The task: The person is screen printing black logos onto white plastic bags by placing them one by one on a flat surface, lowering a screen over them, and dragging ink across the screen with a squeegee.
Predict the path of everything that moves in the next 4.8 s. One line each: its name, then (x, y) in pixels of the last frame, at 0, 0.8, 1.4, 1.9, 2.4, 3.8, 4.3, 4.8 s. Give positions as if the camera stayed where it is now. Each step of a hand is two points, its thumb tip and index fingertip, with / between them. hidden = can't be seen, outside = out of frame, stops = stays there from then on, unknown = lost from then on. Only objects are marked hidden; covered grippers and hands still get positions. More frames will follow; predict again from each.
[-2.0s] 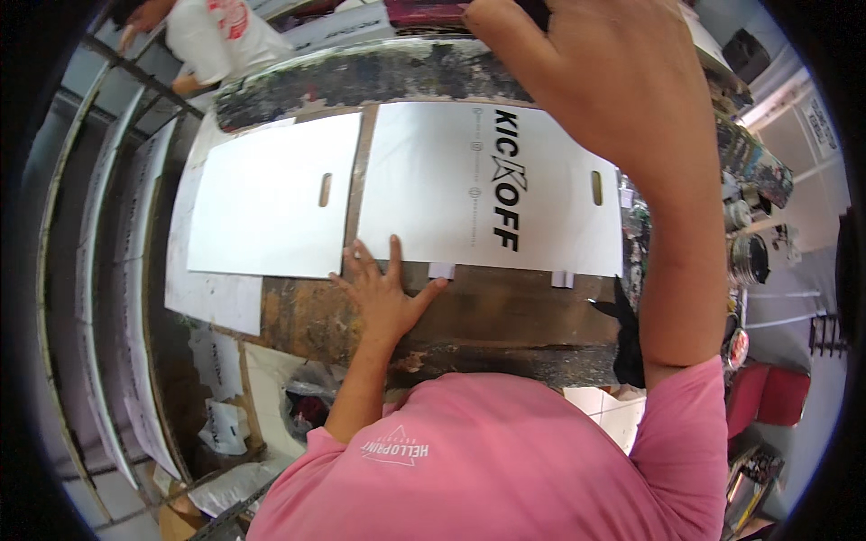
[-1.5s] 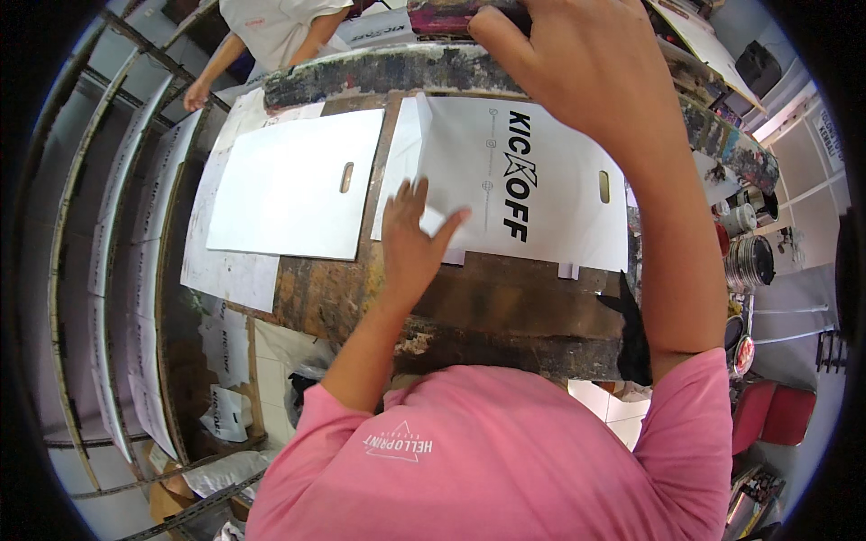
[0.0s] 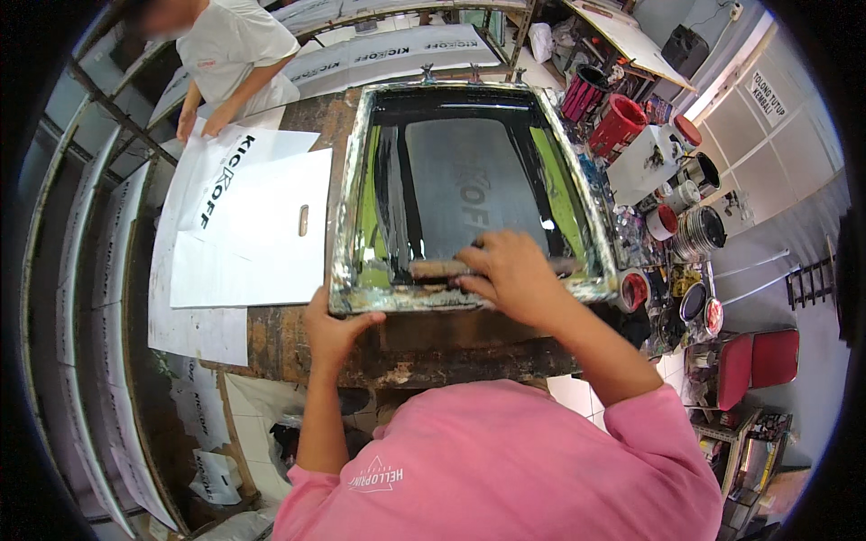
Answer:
ink-stained screen printing frame: (463, 187) (460, 191) (460, 191) (436, 126) (438, 88) (436, 53) (452, 167) (457, 196)
wooden squeegee: (492, 268) (455, 139) (498, 274) (523, 119) (511, 35) (484, 11) (512, 226) (466, 123)
white plastic bag: hidden (344, 212) (344, 212) (344, 212) (458, 212) (262, 210) (251, 186) (251, 186)
left hand: (383, 314)/(348, 280) (391, 350)/(346, 309) (387, 320)/(338, 277) (386, 252)/(331, 222) (413, 284)/(353, 255) (227, 215)/(193, 187) (369, 289)/(319, 241) (393, 336)/(351, 300)
right hand: (464, 283)/(464, 255) (428, 150)/(429, 132) (460, 291)/(470, 268) (463, 118)/(489, 102) (457, 29)/(495, 31) outside/(507, 24) (487, 245)/(477, 198) (452, 130)/(441, 114)

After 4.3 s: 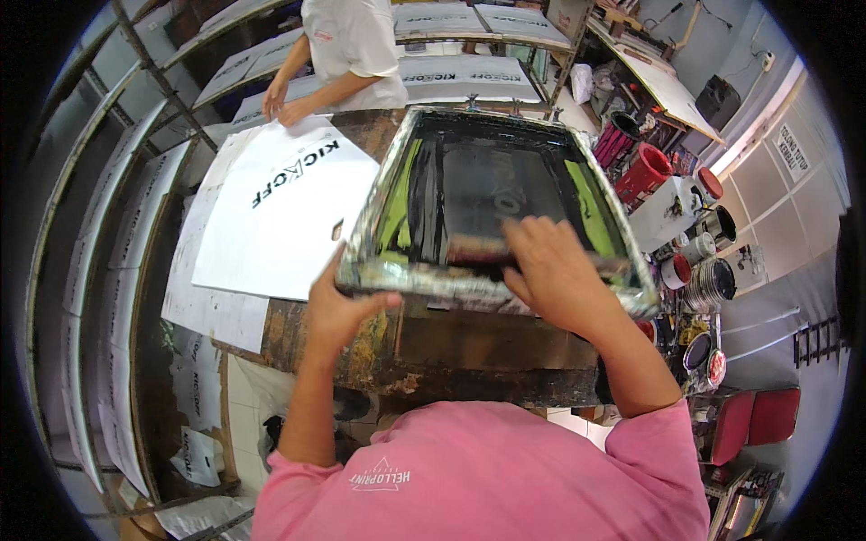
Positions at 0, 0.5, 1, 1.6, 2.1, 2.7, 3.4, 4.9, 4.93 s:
ink-stained screen printing frame: (487, 196) (486, 224) (486, 224) (486, 224) (465, 159) (464, 130) (462, 117) (485, 108) (485, 107)
wooden squeegee: (534, 257) (503, 156) (497, 224) (503, 304) (511, 143) (489, 99) (506, 80) hidden hidden
white plastic bag: (380, 218) (380, 218) (380, 218) (380, 218) (380, 218) (482, 234) (474, 216) (368, 192) (368, 192)
left hand: (394, 297)/(352, 246) (406, 348)/(372, 307) (399, 353)/(368, 313) (401, 332)/(370, 292) (388, 239)/(340, 212) (374, 268)/(364, 261) (355, 218)/(355, 229) (518, 339)/(506, 273) (520, 341)/(508, 274)
right hand: (510, 272)/(506, 228) (489, 161)/(480, 144) (476, 238)/(474, 212) (474, 317)/(485, 295) (498, 155)/(520, 130) (493, 88)/(538, 110) (504, 78)/(536, 93) (497, 51)/(530, 80) (500, 54)/(533, 85)

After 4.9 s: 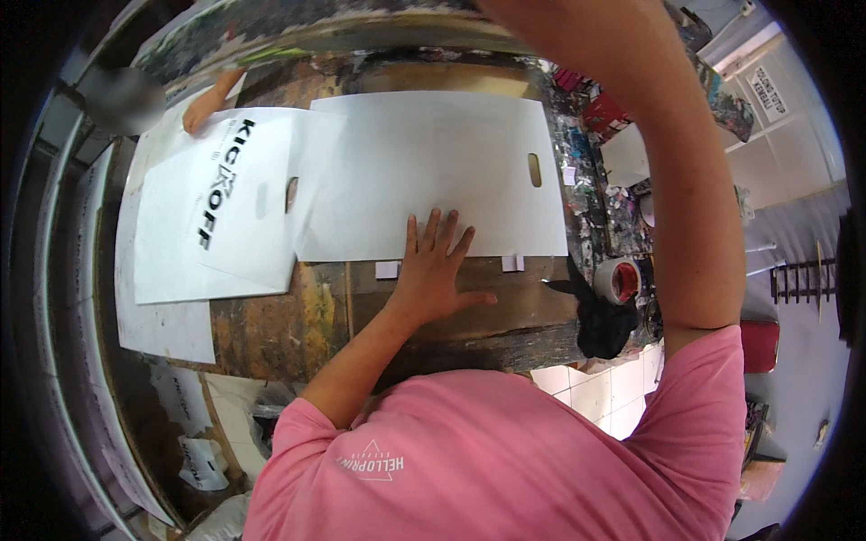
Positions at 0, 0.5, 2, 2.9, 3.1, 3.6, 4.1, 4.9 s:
ink-stained screen printing frame: (413, 24) (432, 32) (435, 177) (450, 142) (405, 110) (410, 31) (391, 15) (392, 17)
wooden squeegee: hidden hidden (440, 120) (500, 199) (515, 86) outside outside outside
white plastic bag: (433, 176) (439, 177) (308, 187) (308, 187) (308, 187) (438, 176) (343, 186) (215, 147)
left hand: (489, 300)/(466, 224) (495, 306)/(480, 231) (363, 339)/(314, 299) (307, 262)/(228, 223) (314, 215)/(232, 190) (312, 217)/(300, 198) (190, 214)/(195, 200) (283, 222)/(272, 221)
right hand: outside outside (414, 135)/(416, 114) (439, 223)/(466, 192) (441, 88)/(482, 66) outside outside outside

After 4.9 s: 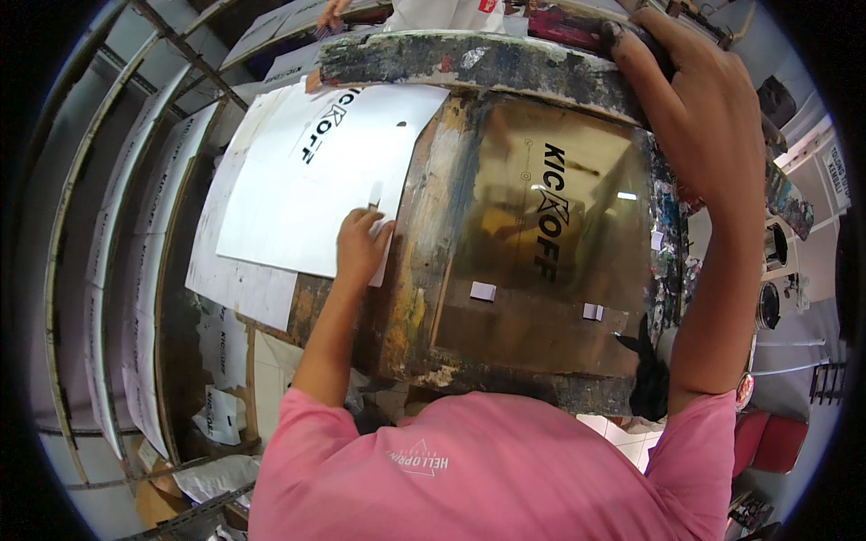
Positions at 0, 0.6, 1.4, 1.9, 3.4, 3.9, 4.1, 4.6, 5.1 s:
ink-stained screen printing frame: (541, 68) (568, 98) (585, 102) (587, 106) (599, 128) (594, 123) (592, 121) (588, 116) (572, 116)
wooden squeegee: (616, 38) (625, 66) (643, 75) (662, 86) hidden hidden hidden hidden hidden
white plastic bag: (298, 210) (323, 193) (318, 191) (291, 180) (533, 216) stops
left hand: (389, 222)/(378, 218) (390, 199)/(377, 193) (387, 192)/(385, 189) (309, 159)/(309, 165) (645, 231)/(639, 224) (562, 166)/(553, 117) (569, 175)/(560, 125) (571, 170)/(560, 122) (448, 285)/(463, 274)
right hand: (618, 33)/(647, 60) (616, 42)/(643, 84) (628, 39)/(642, 81) (623, 54)/(642, 77) (626, 34)/(655, 90) unknown

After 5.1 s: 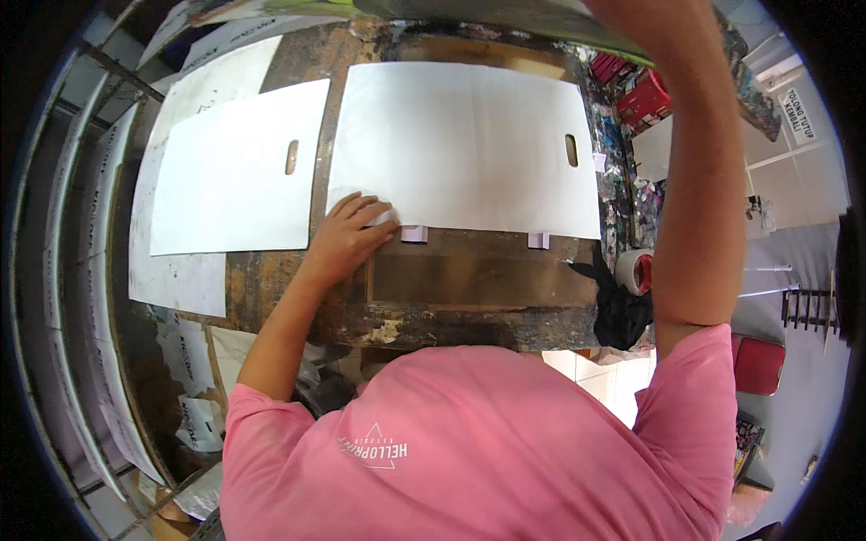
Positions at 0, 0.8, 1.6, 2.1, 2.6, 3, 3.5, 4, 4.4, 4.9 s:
ink-stained screen printing frame: (474, 14) (490, 10) (469, 144) (469, 144) (469, 144) (469, 144) (460, 79) (432, 7) (430, 14) (465, 33)
wooden squeegee: hidden outside (493, 121) (469, 67) (484, 212) (489, 231) (542, 35) outside outside outside
white plastic bag: (463, 146) (341, 144) (341, 144) (341, 144) (341, 144) (341, 144) (341, 144) (474, 154) (416, 151) (280, 159)
left hand: (378, 234)/(392, 219) (380, 198)/(365, 158) (387, 284)/(333, 227) (382, 302)/(338, 256) (374, 289)/(335, 247) (373, 268)/(329, 225) (406, 219)/(345, 164) (422, 205)/(372, 156) (285, 179)/(264, 159) (242, 158)/(188, 128)
right hand: outside outside (469, 130)/(466, 109) (441, 75)/(446, 59) (455, 232)/(454, 199) (451, 245)/(465, 219) (470, 17)/(521, 23) outside outside outside

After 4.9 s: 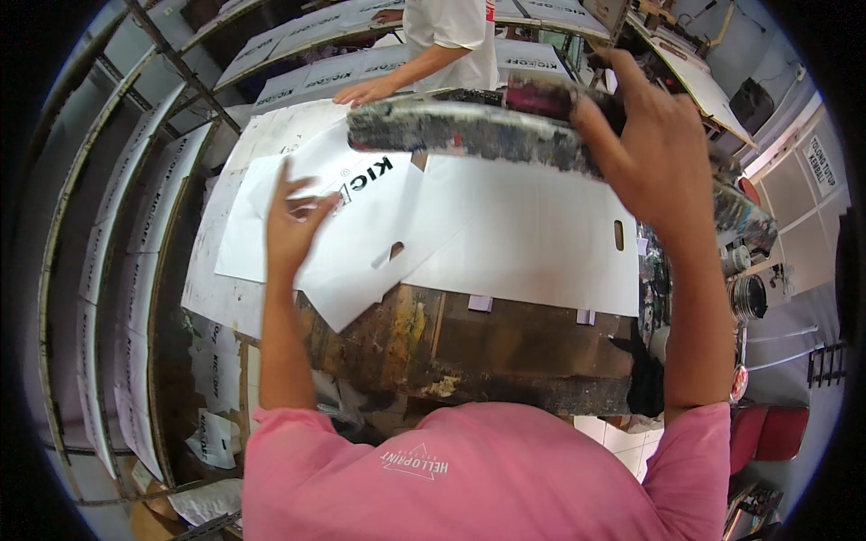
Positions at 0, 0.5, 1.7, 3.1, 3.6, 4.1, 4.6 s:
ink-stained screen printing frame: (541, 133) (534, 226) (544, 226) (534, 127) (541, 125) (533, 215) (533, 234)
wooden squeegee: (595, 105) (541, 324) (560, 308) (575, 83) (600, 86) (561, 281) (534, 143)
white plastic bag: (363, 216) (336, 203) (336, 203) hidden hidden hidden hidden
white plastic bag: (521, 237) (521, 237) hidden (520, 245) (346, 240) (329, 212) (329, 212)
left hand: (333, 209)/(282, 167) (441, 342)/(409, 306) (445, 327)/(398, 276) (425, 240)/(405, 214) (266, 206)/(238, 175) (452, 336)/(412, 277) (447, 356)/(405, 303)
right hand: (577, 106)/(600, 63) (517, 340)/(521, 312) (528, 319)/(540, 300) (591, 76)/(620, 86) (594, 90)/(614, 58) (561, 294)/(546, 265) (517, 149)/(517, 134)

